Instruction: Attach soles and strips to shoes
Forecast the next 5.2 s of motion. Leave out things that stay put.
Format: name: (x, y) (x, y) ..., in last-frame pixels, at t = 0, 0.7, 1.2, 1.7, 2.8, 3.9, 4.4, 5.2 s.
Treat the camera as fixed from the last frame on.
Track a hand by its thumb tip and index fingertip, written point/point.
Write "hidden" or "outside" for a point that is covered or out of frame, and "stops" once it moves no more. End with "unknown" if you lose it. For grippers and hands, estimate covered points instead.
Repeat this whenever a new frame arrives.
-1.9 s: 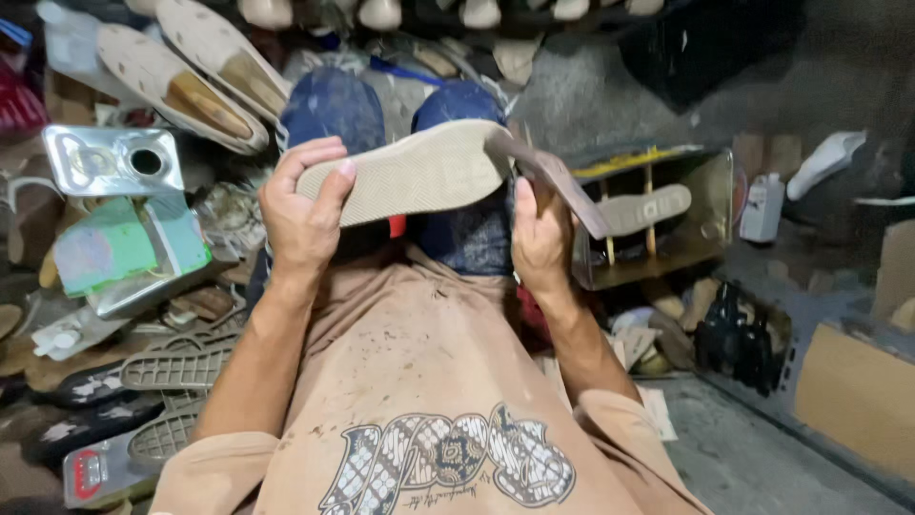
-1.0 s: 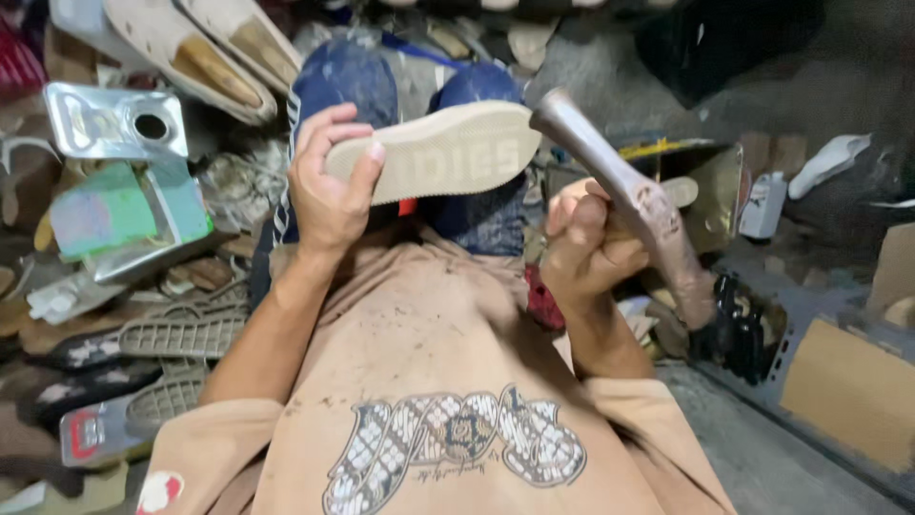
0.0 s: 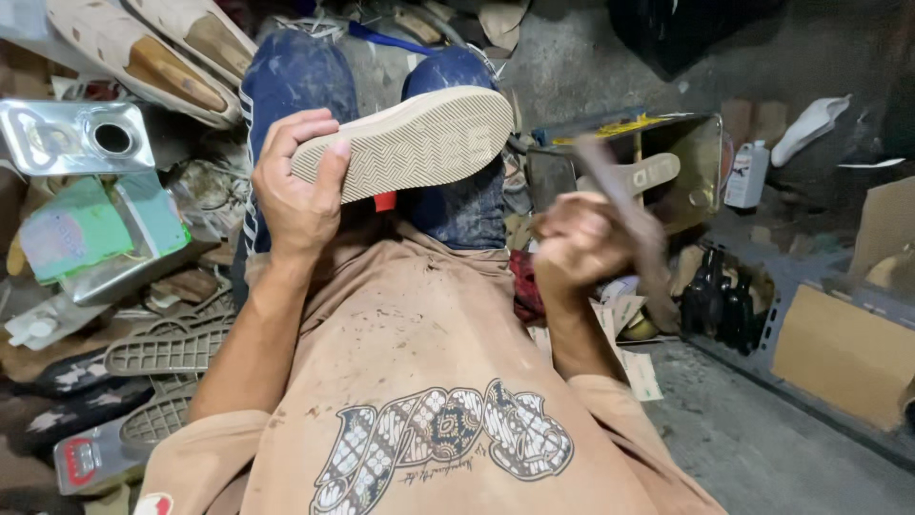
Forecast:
beige slip-on shoe on wooden last: (406, 145) (401, 149) (408, 146) (416, 166) (263, 184) (279, 238) (278, 257) (393, 394)
cobbler's hammer: (629, 222) (544, 153) (638, 222) (461, 208) (464, 226) stops
left hand: (345, 155)/(335, 142) (350, 159)/(341, 146) (355, 142)/(355, 136) (301, 156)/(364, 152) (184, 168)/(261, 138) (170, 212)/(283, 148) (189, 228)/(289, 147) (280, 384)/(364, 233)
right hand: (587, 213)/(582, 201) (580, 184)/(571, 185) (488, 204)/(502, 204) (409, 231)/(425, 244) (427, 238)/(430, 187) (440, 246)/(433, 217) (436, 253)/(427, 225) (500, 345)/(458, 244)

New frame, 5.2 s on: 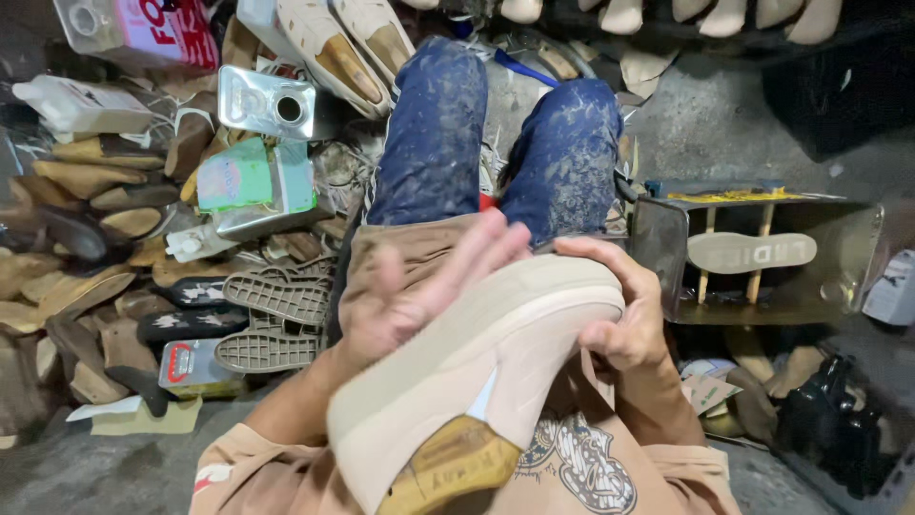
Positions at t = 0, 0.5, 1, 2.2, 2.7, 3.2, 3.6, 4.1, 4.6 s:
beige slip-on shoe on wooden last: (465, 379) (486, 393) (488, 391) (523, 210) (532, 134) (530, 130) (526, 126) (525, 132) (528, 122)
cobbler's hammer: (559, 250) (559, 250) (559, 250) hidden (560, 265) (728, 306) (670, 269) (637, 241) (657, 195)
left hand: (398, 322)/(488, 220) (527, 324)/(575, 318) (537, 333)/(577, 336) (443, 250)/(464, 213) (539, 142)/(521, 118) (539, 132)/(531, 121) (536, 135)/(524, 121) (545, 151)/(516, 118) (549, 146)/(518, 115)
right hand: (582, 363)/(561, 259) (599, 372)/(579, 280) (600, 369)/(575, 281) (624, 304)/(651, 260) (567, 314)/(587, 307) (677, 254)/(714, 242) (613, 242)/(611, 215) (575, 201)/(586, 175) (580, 172)/(583, 162)

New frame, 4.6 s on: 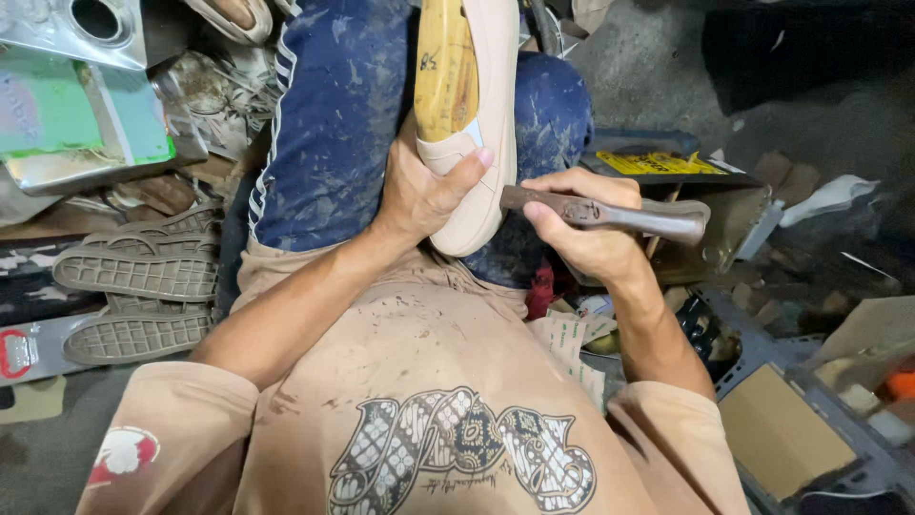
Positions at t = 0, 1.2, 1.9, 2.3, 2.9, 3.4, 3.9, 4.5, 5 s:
beige slip-on shoe on wooden last: (466, 122) (461, 125) (462, 124) (467, 127) (460, 190) (255, 193) (222, 218) (226, 200) (207, 207)
cobbler's hammer: (598, 213) (600, 222) (602, 181) (604, 177) (606, 175) (492, 253) (468, 263) stops
left hand: (491, 163)/(453, 104) (481, 171)/(452, 118) (481, 173)/(456, 117) (485, 178)/(462, 122) (381, 269)/(422, 135) (158, 165)/(278, 142) (114, 200)/(229, 157) (121, 189)/(232, 146) (108, 224)/(150, 157)
right hand: (526, 214)/(530, 198) (531, 221)/(533, 189) (532, 191)/(534, 166) (535, 174)/(541, 139) (607, 193)/(605, 217) (489, 294)/(501, 282) (478, 294)/(476, 277) stops

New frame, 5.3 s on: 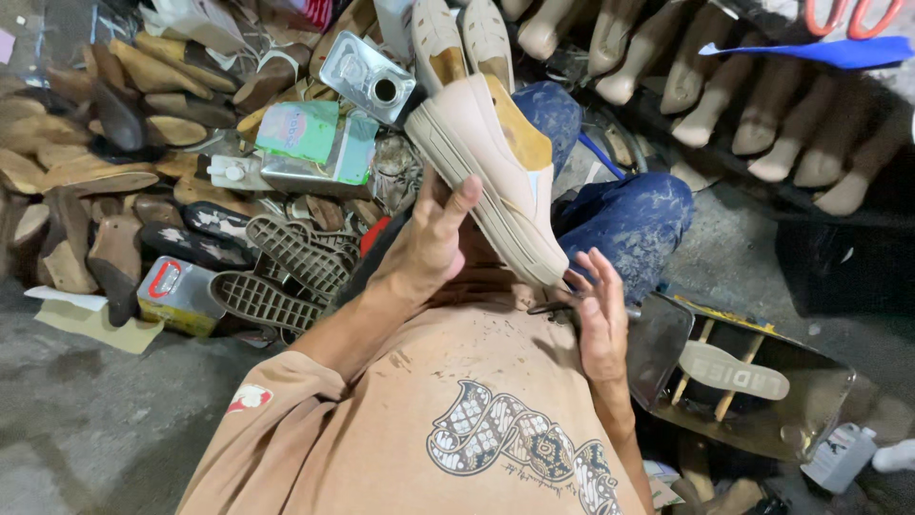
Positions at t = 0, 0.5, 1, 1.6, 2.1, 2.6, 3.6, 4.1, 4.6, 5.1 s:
beige slip-on shoe on wooden last: (489, 175) (580, 274) (544, 81) hidden hidden hidden hidden hidden hidden hidden
beige rubber sole: (733, 372) (733, 372) (733, 372) (733, 372) (733, 372) (733, 372) (733, 372) (733, 372) (739, 371) (712, 370)
left hand: (495, 177)/(447, 139) (514, 299)/(542, 252) (441, 165)/(474, 135) unknown
right hand: (591, 305)/(592, 259) (662, 266)/(646, 250) (648, 247)/(636, 222) (621, 270)/(614, 253) (640, 286)/(635, 268) (632, 309)/(631, 303) (584, 277)/(583, 267) (609, 280)/(608, 271) (715, 368)/(732, 365) (718, 346)/(749, 413)

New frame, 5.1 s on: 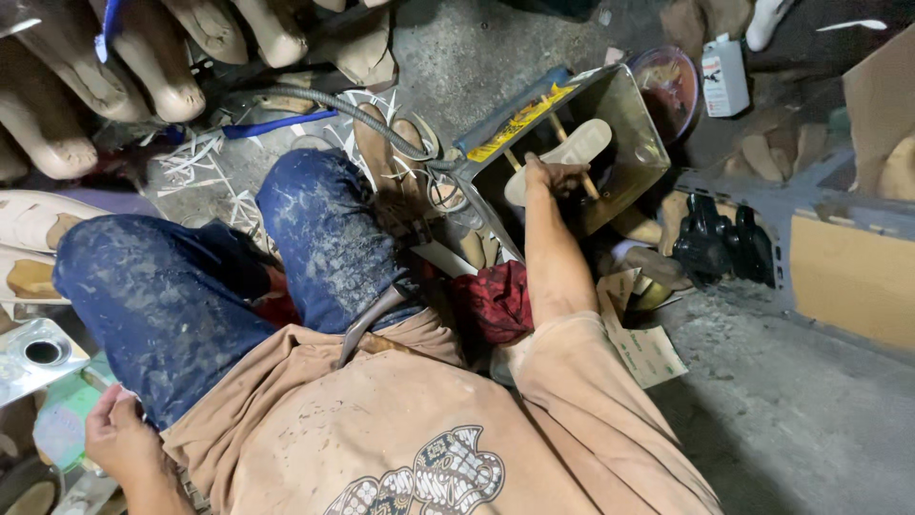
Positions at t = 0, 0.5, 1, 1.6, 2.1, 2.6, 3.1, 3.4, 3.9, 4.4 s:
beige rubber sole: (560, 160) (552, 187) (345, 315) (325, 354) (317, 338) (316, 460) (551, 219) (568, 160) (558, 165) (554, 160)
left hand: (124, 400)/(117, 391) (212, 346)/(189, 307) (294, 341)/(256, 287) (226, 381)/(215, 336) (218, 390)/(238, 313) outside/(355, 477) (210, 340)/(128, 315) (139, 333)/(61, 310) (130, 326)/(53, 302) (144, 339)/(118, 331)
right hand: (534, 154)/(605, 174) (573, 206)/(537, 202) (375, 332)/(370, 231) (293, 343)/(273, 291) (304, 323)/(278, 270) (391, 377)/(329, 343) (570, 234)/(540, 208) (557, 147)/(619, 150) (563, 162)/(590, 143) (404, 212)/(393, 209)

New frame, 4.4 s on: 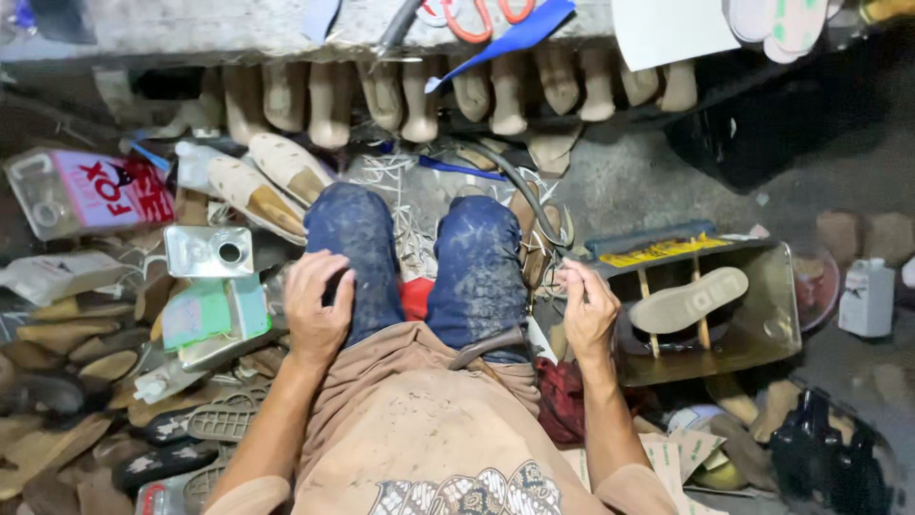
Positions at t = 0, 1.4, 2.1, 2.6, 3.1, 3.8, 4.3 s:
long blue fabric strip: (508, 40) (472, 105) (477, 107) (505, 206) (514, 194) (531, 168) (441, 236)
left hand: (352, 278)/(342, 264) (320, 289)/(345, 289) (445, 235)/(445, 221) (451, 240)/(449, 223) (450, 238)/(446, 220) (463, 200)/(466, 183) (424, 169)/(442, 168)
right hand: (571, 276)/(562, 269) (505, 125)/(504, 117) (494, 110)/(498, 105) (516, 214)/(513, 207) (490, 185)/(491, 190) (531, 204)/(536, 215) (498, 308)/(493, 307)

